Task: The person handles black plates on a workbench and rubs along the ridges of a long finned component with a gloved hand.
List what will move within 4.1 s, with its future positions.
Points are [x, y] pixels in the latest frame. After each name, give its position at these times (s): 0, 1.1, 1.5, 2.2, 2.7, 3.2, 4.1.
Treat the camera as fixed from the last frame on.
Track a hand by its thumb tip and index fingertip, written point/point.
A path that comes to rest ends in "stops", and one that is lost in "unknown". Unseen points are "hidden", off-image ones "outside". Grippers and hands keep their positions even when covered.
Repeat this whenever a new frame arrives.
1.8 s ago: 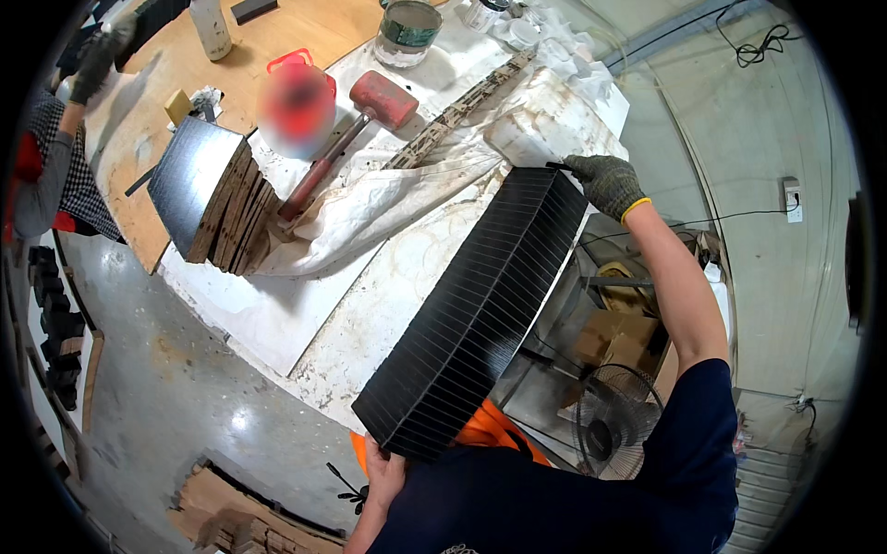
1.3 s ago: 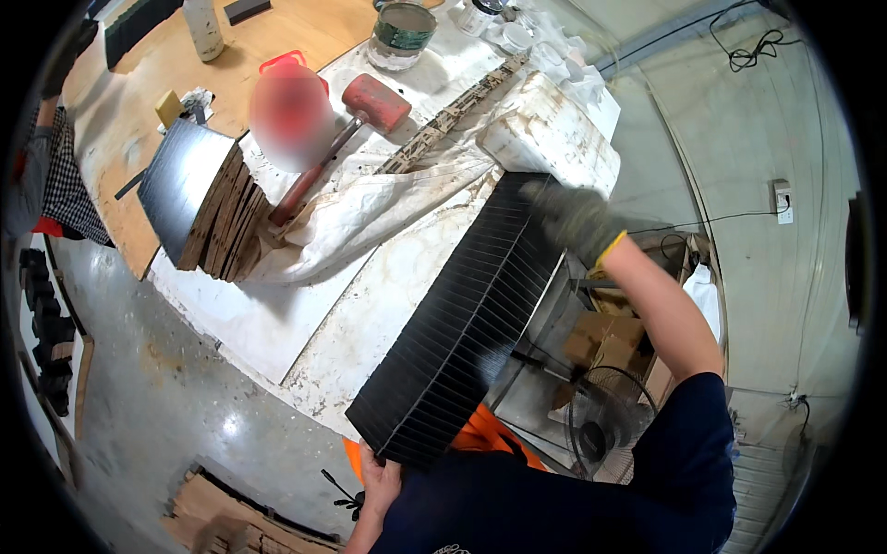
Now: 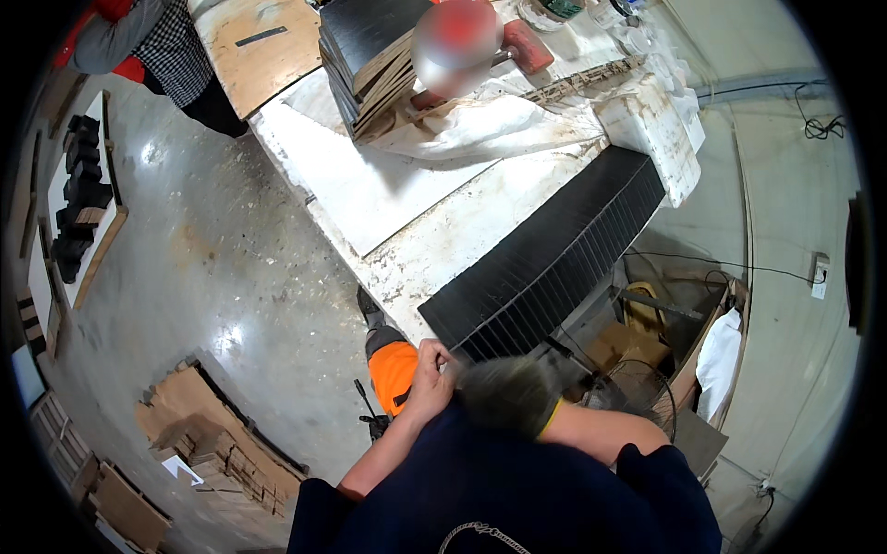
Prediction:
long finned stack of black plates: [547, 263] [538, 260] [536, 263] [534, 253] [544, 240] [538, 237] [542, 254]
thin black scraper blade: hidden [495, 300] [518, 197] [535, 184] stops
left hand: [458, 358]/[445, 360] [453, 347]/[442, 349] [448, 348]/[436, 346] [444, 352]/[433, 350] [435, 356]/[430, 337] [435, 348]/[426, 344] [438, 348]/[431, 348]
right hand: [480, 370]/[484, 351] [512, 331]/[510, 312] [549, 214]/[552, 188] [553, 207]/[565, 170] [463, 339]/[448, 297] [529, 249]/[531, 236] [493, 277]/[498, 263]

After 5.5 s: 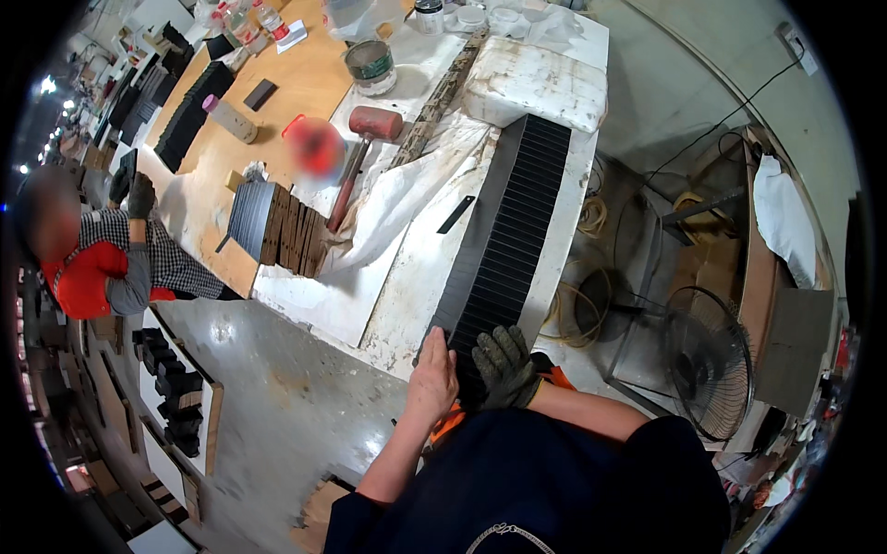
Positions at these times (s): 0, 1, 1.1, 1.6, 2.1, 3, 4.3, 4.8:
left hand: [453, 354]/[439, 330] [511, 119]/[495, 136] [512, 116]/[495, 130] [489, 214]/[466, 201] [447, 343]/[432, 317] [450, 383]/[431, 359] [465, 378]/[436, 340] [464, 375]/[438, 340]
right hand: [467, 392]/[477, 349] [460, 378]/[452, 370] [460, 375]/[454, 370] [463, 375]/[454, 365] [471, 378]/[469, 355] [467, 389]/[480, 349] stops

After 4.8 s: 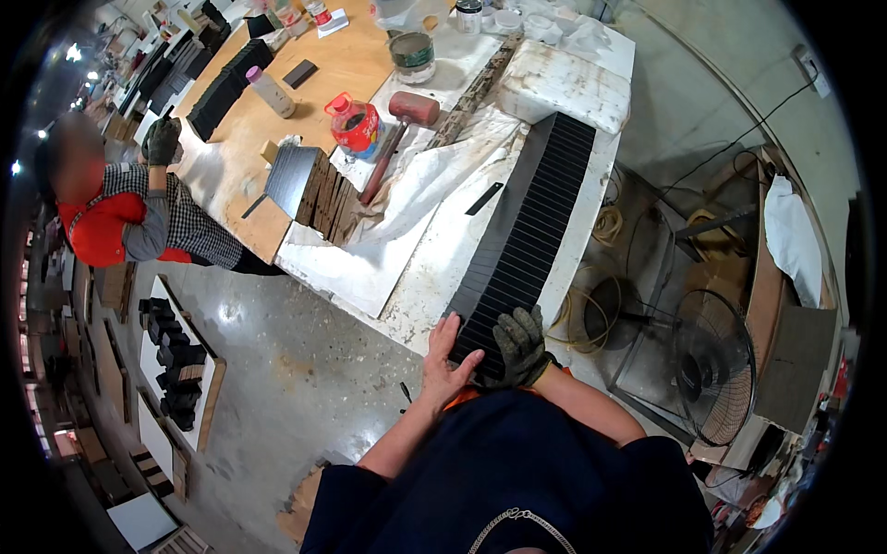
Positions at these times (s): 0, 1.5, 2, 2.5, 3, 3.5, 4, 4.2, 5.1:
left hand: [480, 354]/[457, 317] [477, 354]/[455, 318] [476, 340]/[454, 309] [469, 335]/[451, 309] [460, 366]/[445, 341] [458, 364]/[450, 334] [465, 362]/[445, 321] [467, 364]/[451, 321] [469, 363]/[453, 320]
right hand: [479, 370]/[497, 330] [483, 372]/[515, 319] [490, 367]/[508, 325] [478, 379]/[487, 315] [477, 376]/[488, 312] [477, 377]/[487, 311] [501, 373]/[495, 316] [508, 364]/[497, 315] [507, 360]/[496, 314]

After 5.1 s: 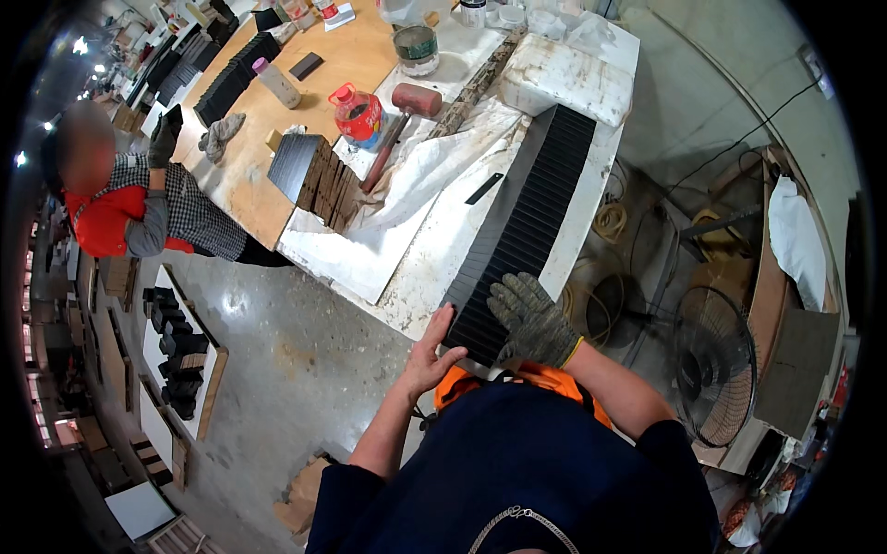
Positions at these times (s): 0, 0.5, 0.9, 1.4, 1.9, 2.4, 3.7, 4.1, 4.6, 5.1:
long finned stack of black plates: [524, 231] [513, 245] [511, 245] [511, 240] [511, 241] [510, 238] [516, 223] [520, 222] stops
thin black scraper blade: [484, 188] [484, 188] [484, 193] [475, 187] [472, 185] [463, 188] [560, 108] [564, 109] [541, 161] [558, 107]
left hand: [465, 352]/[450, 308] [457, 364]/[438, 350] [478, 359]/[468, 353] [480, 363]/[469, 356] [478, 362]/[468, 356] [475, 364]/[465, 360] [473, 368]/[470, 371] [473, 375]/[469, 375] [469, 374]/[458, 392] [469, 377]/[459, 393]
right hand: [503, 350]/[493, 302] [484, 191]/[480, 171] [477, 178]/[474, 172] [488, 178]/[479, 176] [484, 174]/[480, 172] [472, 178]/[469, 175] [579, 118]/[574, 111] [583, 121]/[574, 112] [572, 155]/[552, 144] [578, 122]/[568, 110]

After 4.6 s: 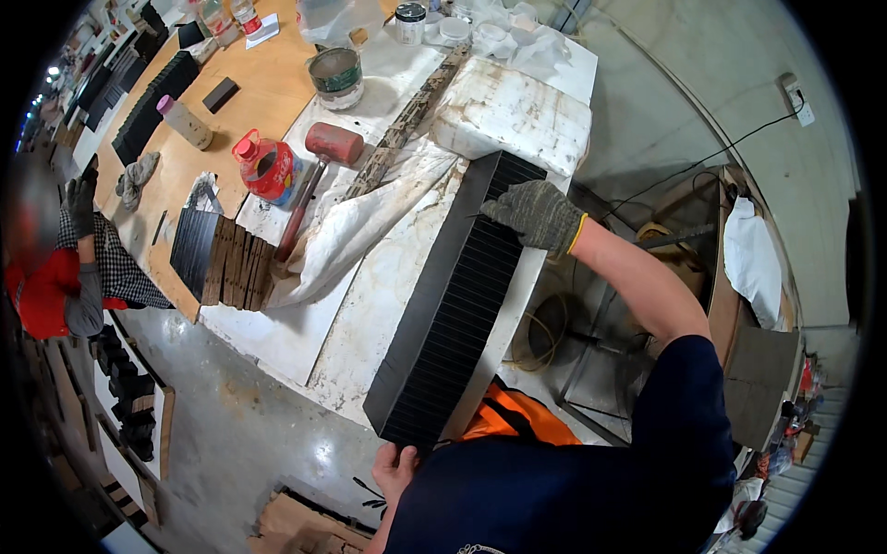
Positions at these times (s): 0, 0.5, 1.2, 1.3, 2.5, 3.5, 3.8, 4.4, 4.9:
thin black scraper blade: [481, 213] [504, 147] [461, 256] [471, 230] hidden hidden hidden [418, 383] hidden
right hand: [517, 207]/[494, 192] [527, 166]/[516, 151] [500, 230]/[478, 218] [504, 218]/[480, 202] [496, 196]/[479, 179] [460, 313]/[447, 292] [452, 323]/[441, 301] [449, 353]/[439, 332] [512, 215]/[499, 199]

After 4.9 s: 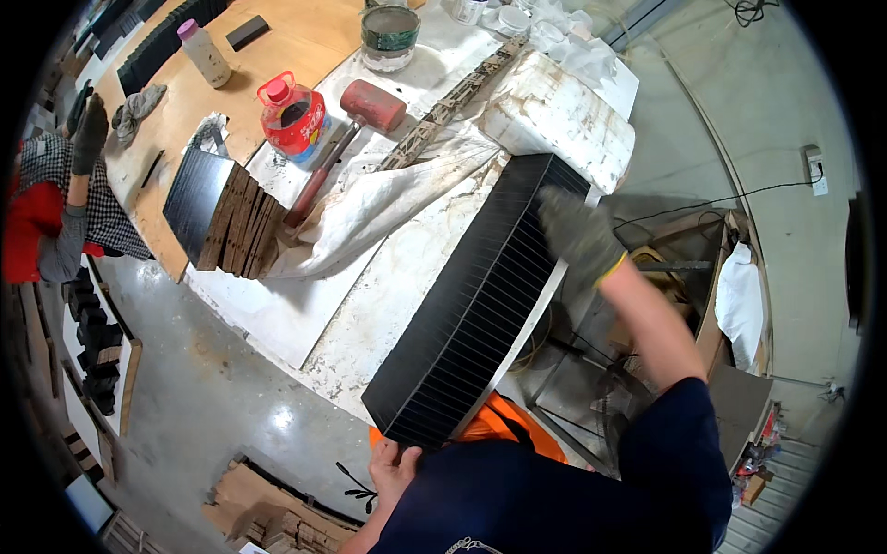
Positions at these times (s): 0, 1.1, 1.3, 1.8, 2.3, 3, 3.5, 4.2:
thin black scraper blade: hidden hidden hidden hidden hidden [433, 383] [534, 255] [620, 118]
left hand: [416, 450]/[402, 455] [423, 449]/[409, 441] [424, 448]/[409, 443] [424, 450]/[409, 454] [433, 440]/[417, 432] [426, 434]/[413, 430] [418, 433]/[407, 428] [405, 433]/[392, 448]
right hand: [551, 221]/[541, 202] [563, 189]/[545, 170] [519, 289]/[514, 277] [491, 312]/[485, 298] [439, 425]/[442, 411] [454, 398]/[455, 375] [462, 385]/[469, 364] [592, 129]/[596, 112]

